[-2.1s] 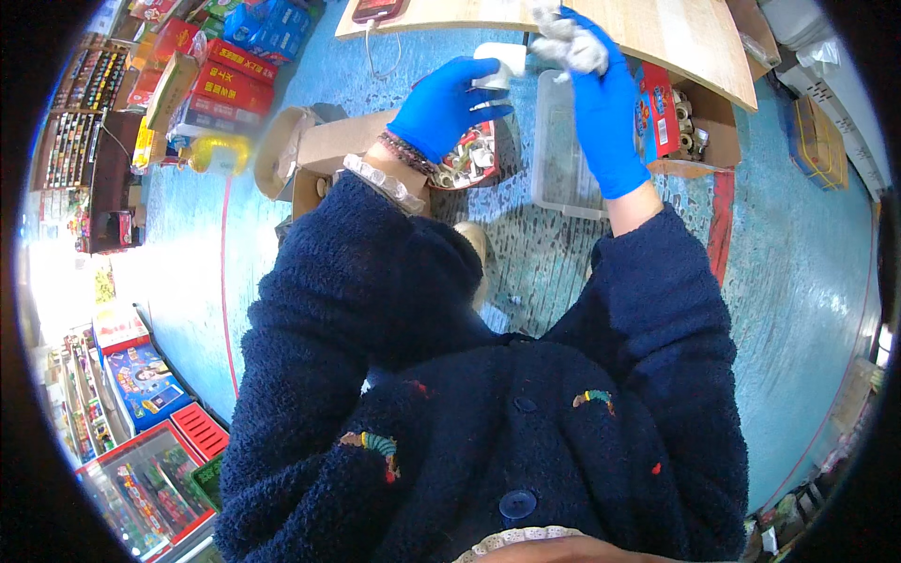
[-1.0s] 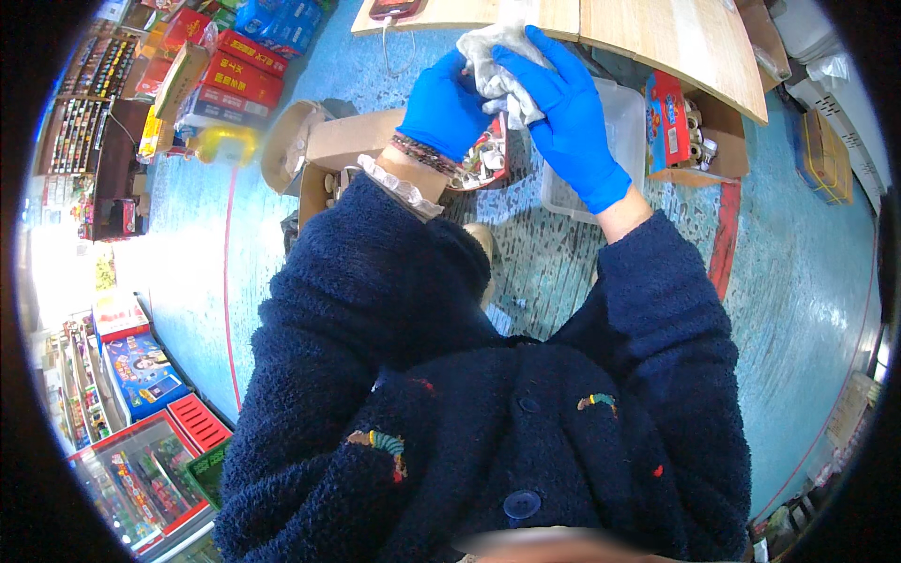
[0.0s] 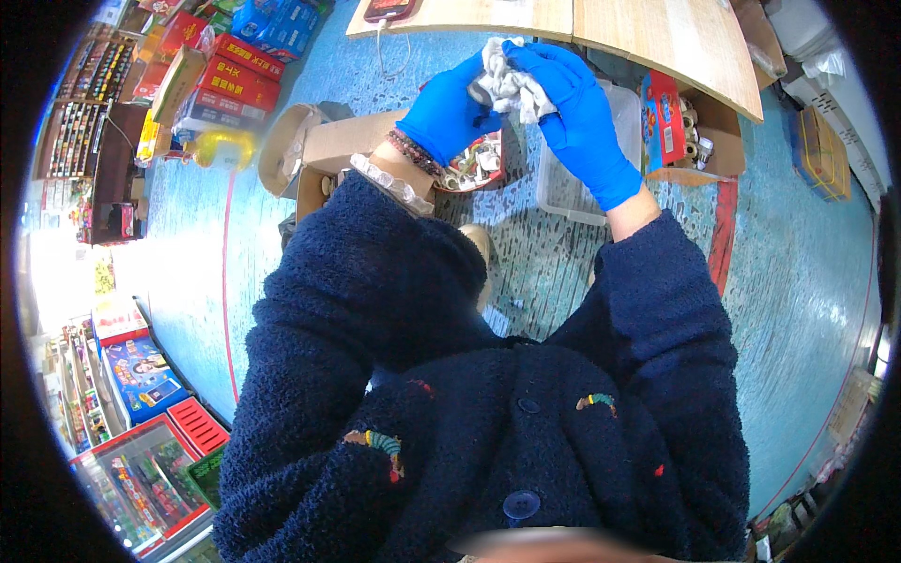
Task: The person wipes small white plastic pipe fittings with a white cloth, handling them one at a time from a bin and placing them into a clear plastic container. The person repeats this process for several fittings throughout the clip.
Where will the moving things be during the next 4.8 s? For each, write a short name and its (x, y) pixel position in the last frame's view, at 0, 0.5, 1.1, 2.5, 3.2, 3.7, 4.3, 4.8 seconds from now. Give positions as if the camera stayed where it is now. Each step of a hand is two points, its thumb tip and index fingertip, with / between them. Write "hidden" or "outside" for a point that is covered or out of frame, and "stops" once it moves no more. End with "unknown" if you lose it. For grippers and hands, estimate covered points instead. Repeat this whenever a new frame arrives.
white cloth: (507, 82) (517, 91) (532, 95) (529, 107) (567, 91) (550, 114) (525, 115) (569, 105)
white plastic elbow pipe fitting: (485, 56) (479, 60) (497, 68) (505, 51) (526, 40) (522, 52) (512, 60) (507, 41)
left hand: (512, 112)/(514, 64) (483, 51)/(484, 41) (493, 61)/(501, 50) (513, 63)/(514, 51) (537, 52)/(528, 38) (529, 65)/(522, 38) (506, 56)/(513, 60) (497, 50)/(498, 24)
right hand: (534, 102)/(508, 52) (524, 101)/(514, 42) (539, 111)/(523, 54) (535, 117)/(522, 59) (561, 82)/(560, 49) (549, 105)/(545, 45) (525, 120)/(510, 59) (582, 91)/(555, 71)

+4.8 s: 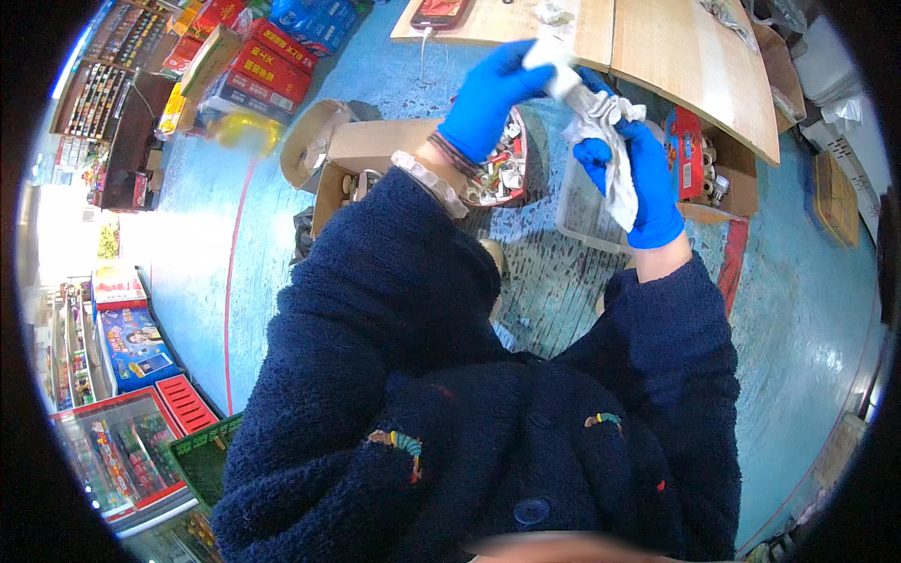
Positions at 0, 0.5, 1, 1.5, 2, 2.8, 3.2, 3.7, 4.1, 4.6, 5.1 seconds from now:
white cloth: (602, 134) (601, 124) (586, 135) (558, 146) (578, 157) (592, 152) (636, 105) (640, 95) (567, 99) (584, 110) (580, 136)
white plastic elbow pipe fitting: (552, 66) (548, 95) (560, 104) (542, 75) (558, 95) (559, 99) (529, 73) (560, 108) hidden hidden hidden
left hand: (543, 74)/(545, 49) (563, 132)/(553, 81) (572, 142)/(569, 81) (543, 83)/(540, 58) (544, 87)/(561, 67) (550, 124)/(559, 65) (498, 59)/(522, 52) (553, 129)/(563, 81) (569, 123)/(577, 94) (579, 126)/(584, 95) (567, 127)/(582, 113)
right hand: (617, 122)/(592, 100) (592, 131)/(612, 59) (571, 132)/(596, 60) (556, 141)/(542, 79) (579, 126)/(569, 79) (601, 130)/(586, 80) (659, 100)/(649, 67) (645, 92)/(652, 69) (558, 140)/(568, 97) (570, 120)/(593, 82) (590, 144)/(590, 106)

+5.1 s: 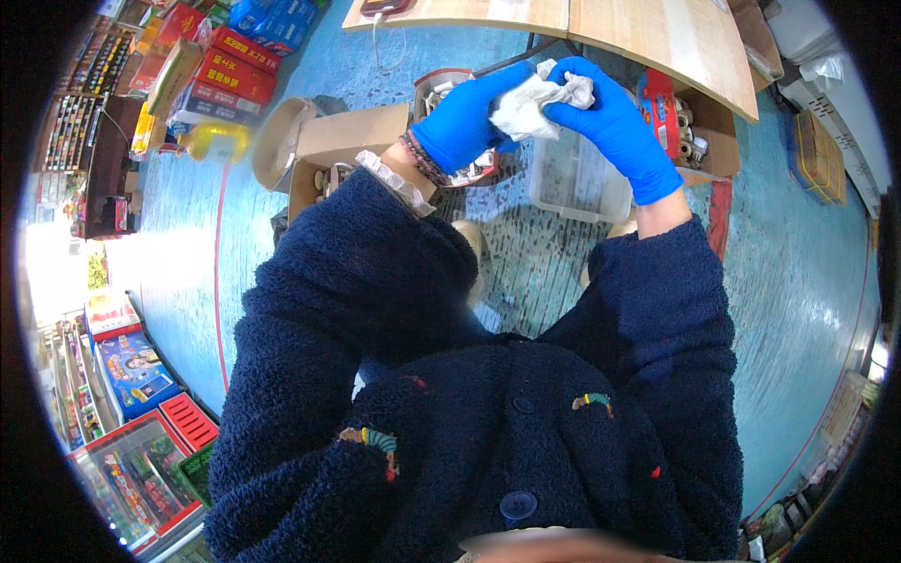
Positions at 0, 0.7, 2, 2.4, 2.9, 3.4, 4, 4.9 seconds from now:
white cloth: (538, 103) (551, 91) (589, 67) (608, 108) (566, 77) (563, 88) (561, 82) (578, 74)
white plastic elbow pipe fitting: hidden hidden (562, 88) (579, 122) (543, 81) (533, 63) (540, 77) (559, 54)
left hand: (523, 95)/(539, 79) (532, 100)/(544, 75) (527, 61)/(535, 78) (569, 132)/(577, 86) (545, 81)/(522, 32) (523, 57)/(517, 33) (550, 87)/(536, 61) (558, 70)/(550, 53)
right hand: (549, 110)/(546, 71) (529, 104)/(541, 72) (580, 71)/(575, 58) (594, 105)/(586, 103) (553, 81)/(546, 80) (560, 83)/(554, 75) (558, 75)/(548, 74) (580, 67)/(566, 58)

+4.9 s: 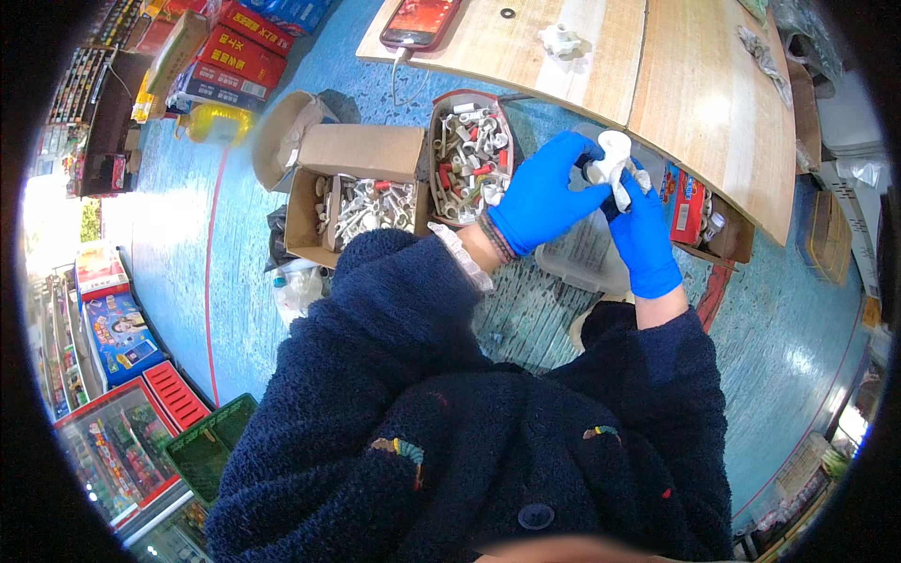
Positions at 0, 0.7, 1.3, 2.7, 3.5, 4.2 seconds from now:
white cloth: (621, 176) (624, 179) (636, 170) (618, 168) (624, 177) (556, 256)
white plastic elbow pipe fitting: (608, 153) (587, 166) (585, 149) (591, 169) (588, 155) outside
left hand: (603, 182)/(599, 154) (567, 138)/(576, 139) (553, 128)/(574, 145) (596, 193)/(594, 144) (580, 168)/(580, 138) outside
right hand: (627, 172)/(612, 150) (618, 168)/(608, 155) (640, 166)/(623, 144) (624, 158)/(612, 151) (625, 174)/(608, 155) (558, 266)/(558, 230)

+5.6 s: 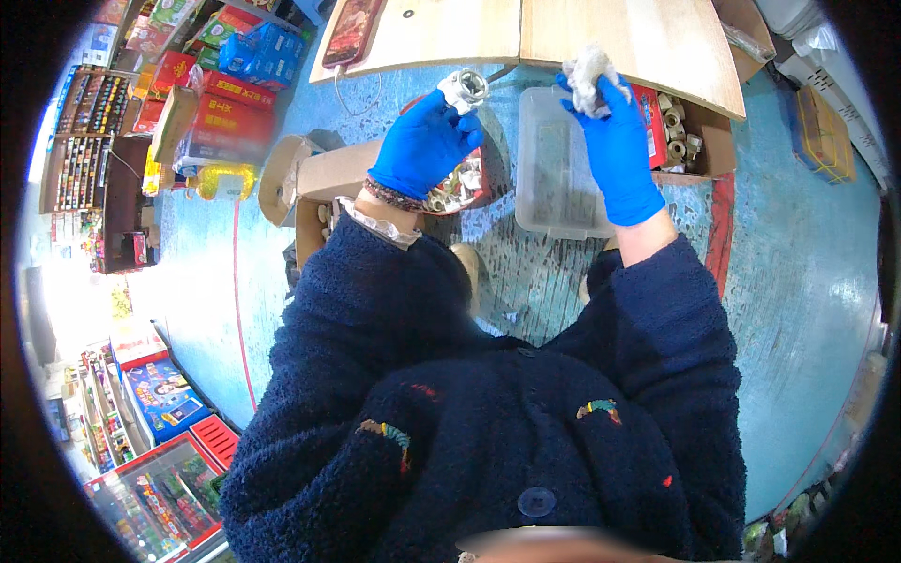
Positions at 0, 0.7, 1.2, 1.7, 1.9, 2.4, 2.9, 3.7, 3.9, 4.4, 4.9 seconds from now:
white cloth: (590, 77) (505, 128) (526, 115) (523, 122) (569, 84) (551, 111) (545, 117) (541, 108) (543, 111) (531, 120) (516, 129)
white valve fitting with star-shaped knob: (463, 90) hidden hidden hidden (510, 117) (522, 95) (515, 106) (507, 99) (511, 103) (501, 122) (498, 117)
left hand: (434, 91)/(461, 87) (511, 139)/(515, 116) (518, 125)/(527, 115) (508, 124)/(502, 114) (507, 128)/(499, 111) (522, 130)/(497, 76) (509, 134)/(498, 91) (504, 131)/(487, 80) (506, 134)/(490, 86) (498, 138)/(496, 109) (476, 118)/(510, 112)
right hand: (597, 78)/(586, 61) (504, 120)/(504, 99) (531, 100)/(531, 89) (525, 113)/(515, 91) (555, 84)/(547, 70) (548, 98)/(522, 84) (536, 111)/(514, 95) (534, 99)/(509, 89) (534, 100)/(508, 91) (526, 107)/(507, 93) (516, 113)/(501, 98)

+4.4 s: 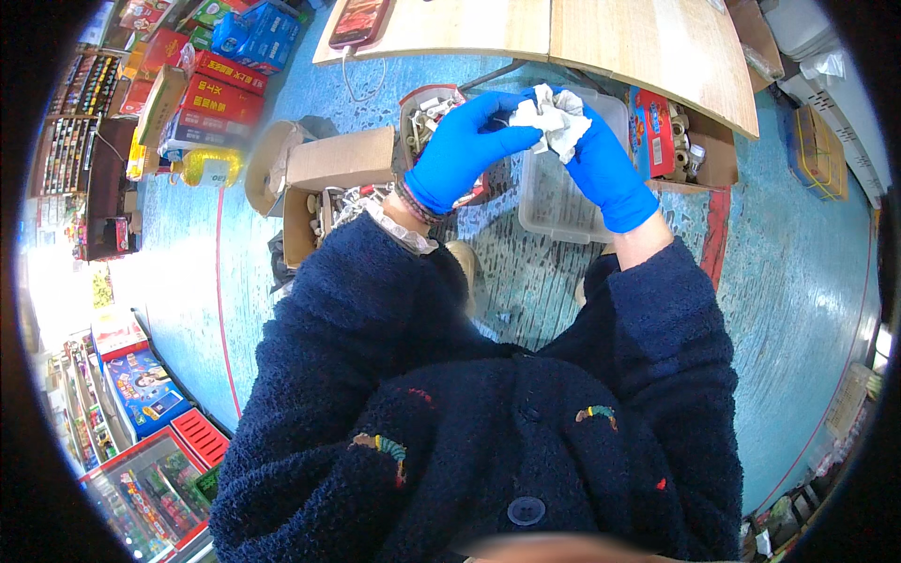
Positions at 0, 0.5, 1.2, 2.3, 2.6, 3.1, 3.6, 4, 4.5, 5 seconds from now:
white cloth: (560, 122) (546, 130) (548, 117) (613, 95) (612, 99) (613, 110) (544, 164) (548, 168) (529, 191) (532, 147)
white valve fitting with star-shaped knob: (529, 121) (528, 116) (525, 109) (523, 109) (498, 84) (484, 82) (441, 1) outside outside outside
left hand: (530, 139)/(527, 108) (508, 115)/(540, 112) (498, 103)/(530, 101) (488, 97)/(535, 97) (477, 86)/(499, 72) (478, 85)/(484, 65) (441, 8)/outside outside (452, 224)/(460, 194) (479, 356)/(490, 320)
right hand: (557, 109)/(537, 92) (549, 114)/(532, 96) (548, 110)/(550, 91) (615, 79)/(593, 74) (607, 82)/(588, 80) (609, 92)/(590, 91) (557, 153)/(546, 132) (559, 168)/(548, 133) (533, 180)/(530, 161) (536, 137)/(532, 131)

